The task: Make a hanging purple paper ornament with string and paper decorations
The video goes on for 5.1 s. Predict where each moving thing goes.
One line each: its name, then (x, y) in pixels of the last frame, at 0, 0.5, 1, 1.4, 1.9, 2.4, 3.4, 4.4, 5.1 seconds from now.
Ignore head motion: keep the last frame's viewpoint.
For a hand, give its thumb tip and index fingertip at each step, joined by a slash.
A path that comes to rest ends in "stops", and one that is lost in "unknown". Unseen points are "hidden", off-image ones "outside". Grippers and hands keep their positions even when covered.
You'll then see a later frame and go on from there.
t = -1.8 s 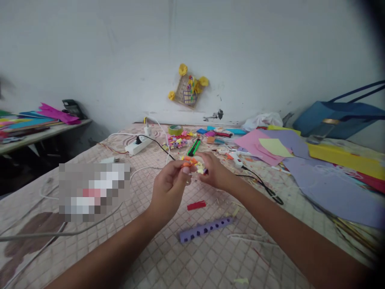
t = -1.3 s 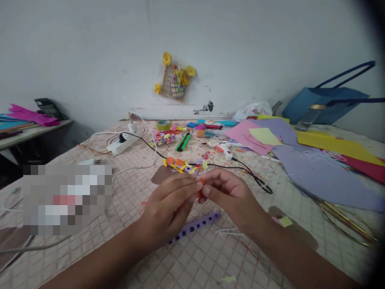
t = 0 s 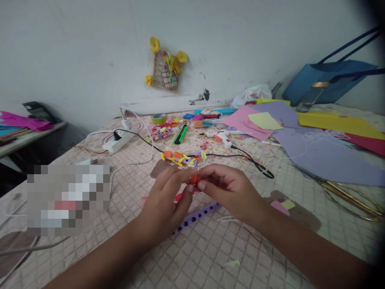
left hand: (189, 188)/(199, 172) (195, 187)/(200, 175) (196, 188)/(203, 179) (194, 183)/(200, 176) (194, 183)/(196, 185) (198, 189)/(198, 188) (192, 184)/(194, 180) (195, 189)/(194, 182) (192, 190)/(197, 192)
right hand: (198, 185)/(192, 180) (200, 183)/(197, 179) (201, 182)/(199, 176) (199, 184)/(193, 174) (197, 182)/(194, 184) (200, 179)/(198, 178) (199, 181)/(200, 180) (205, 184)/(196, 174) (202, 186)/(197, 185)

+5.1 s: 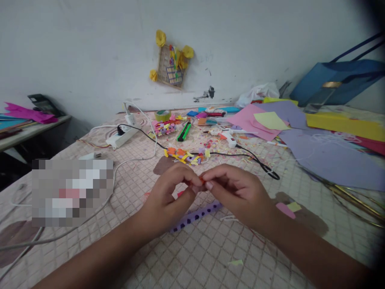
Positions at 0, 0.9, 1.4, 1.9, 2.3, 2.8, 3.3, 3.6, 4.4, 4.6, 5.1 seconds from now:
left hand: (197, 187)/(203, 190) (200, 185)/(202, 184) (198, 183)/(199, 181) (198, 187)/(202, 183) (201, 187)/(202, 184) (201, 182)/(200, 178) (201, 186)/(202, 183) (201, 188)/(203, 185) (201, 183)/(202, 182) (199, 183)/(203, 184) (199, 185)/(204, 187)
right hand: (208, 185)/(202, 183) (209, 185)/(202, 174) (209, 188)/(200, 179) (206, 183)/(203, 183) (207, 181)/(205, 179) (206, 185)/(203, 177) (206, 180)/(202, 179) (206, 181)/(203, 176) (206, 187)/(201, 186) (205, 185)/(204, 186) (203, 184)/(203, 179)

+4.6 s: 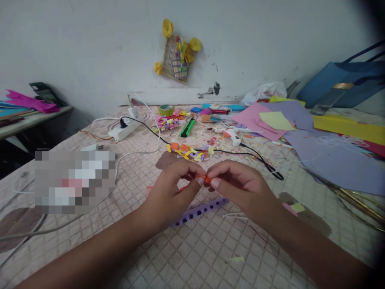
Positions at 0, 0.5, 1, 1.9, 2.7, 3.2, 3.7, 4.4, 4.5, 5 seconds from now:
small orange paper piece: (207, 181) (207, 182) (207, 182) (206, 178) (204, 180) (207, 178) (207, 180) (205, 173) (207, 173) (202, 180)
left hand: (204, 179)/(209, 180) (204, 181)/(209, 183) (206, 184)/(210, 184) (205, 182)/(206, 181) (195, 177)/(204, 179) (205, 183)/(209, 182) (204, 180)/(207, 181) (205, 184)/(210, 184) (203, 183)/(204, 181) (205, 187)/(215, 174)
right hand: (211, 181)/(209, 182) (209, 180)/(208, 175) (209, 176)/(214, 175) (208, 181)/(206, 176) (212, 187)/(210, 169) (211, 184)/(208, 174) (212, 183)/(205, 178) (213, 188)/(206, 181) (211, 190)/(206, 186) (211, 187)/(206, 186)

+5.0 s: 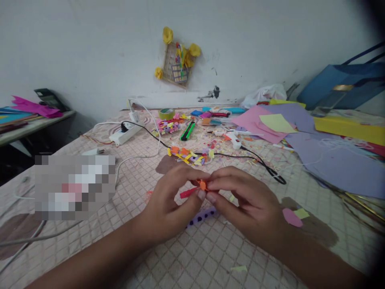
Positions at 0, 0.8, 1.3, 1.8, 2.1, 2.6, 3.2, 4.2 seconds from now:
small orange paper piece: (202, 185) (205, 181) (207, 180) (205, 181) (208, 184) stops
left hand: (205, 193)/(215, 180) (207, 191)/(210, 175) (208, 187)/(210, 172) (206, 185)/(207, 177) (206, 185)/(206, 180) (207, 186)/(208, 184) (210, 194)/(214, 192) (209, 191)/(212, 194)
right hand: (211, 193)/(206, 193) (216, 188)/(209, 184) (217, 190)/(221, 157) (218, 191)/(208, 176) (216, 193)/(206, 184) (215, 191)/(210, 190) (216, 182)/(217, 190) (211, 190)/(213, 196)

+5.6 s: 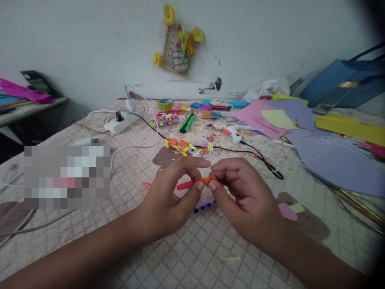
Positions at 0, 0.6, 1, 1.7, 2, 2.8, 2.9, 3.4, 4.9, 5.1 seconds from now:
left hand: (201, 186)/(208, 165) (208, 184)/(204, 173) (206, 185)/(207, 176) (205, 183)/(206, 174) (205, 184)/(206, 176) (203, 176)/(203, 175) (202, 175)/(205, 176) (204, 184)/(208, 171) (200, 178)/(206, 180) (203, 182)/(207, 177)
right hand: (213, 184)/(212, 171) (213, 180)/(210, 173) (214, 182)/(213, 169) (209, 185)/(209, 166) (211, 183)/(212, 163) (210, 188)/(205, 168) (210, 188)/(206, 167) (209, 185)/(208, 164) (211, 173)/(206, 174) (209, 178)/(207, 169)

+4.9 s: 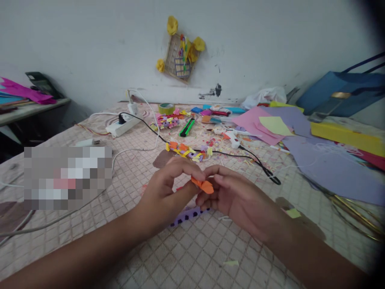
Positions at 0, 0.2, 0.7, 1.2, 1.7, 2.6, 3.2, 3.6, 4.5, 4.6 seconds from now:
small orange paper piece: (203, 186) (205, 189) (203, 178) (206, 181) (205, 178) (204, 179) (204, 183) (202, 184) (205, 178) (205, 179)
left hand: (200, 182)/(206, 183) (203, 185)/(207, 180) (209, 184)/(204, 180) (199, 182)/(201, 184) (201, 188)/(204, 179) (199, 182)/(203, 178) (199, 182)/(202, 181) (196, 183)/(200, 178) (203, 183)/(201, 181) (203, 183)/(201, 182)
right hand: (211, 177)/(206, 177) (208, 182)/(207, 173) (207, 180)/(203, 170) (208, 179)/(202, 178) (209, 175)/(208, 178) (207, 186)/(208, 180) (208, 189)/(204, 184) (209, 183)/(207, 184) (212, 178)/(210, 173) (212, 178)/(210, 173)

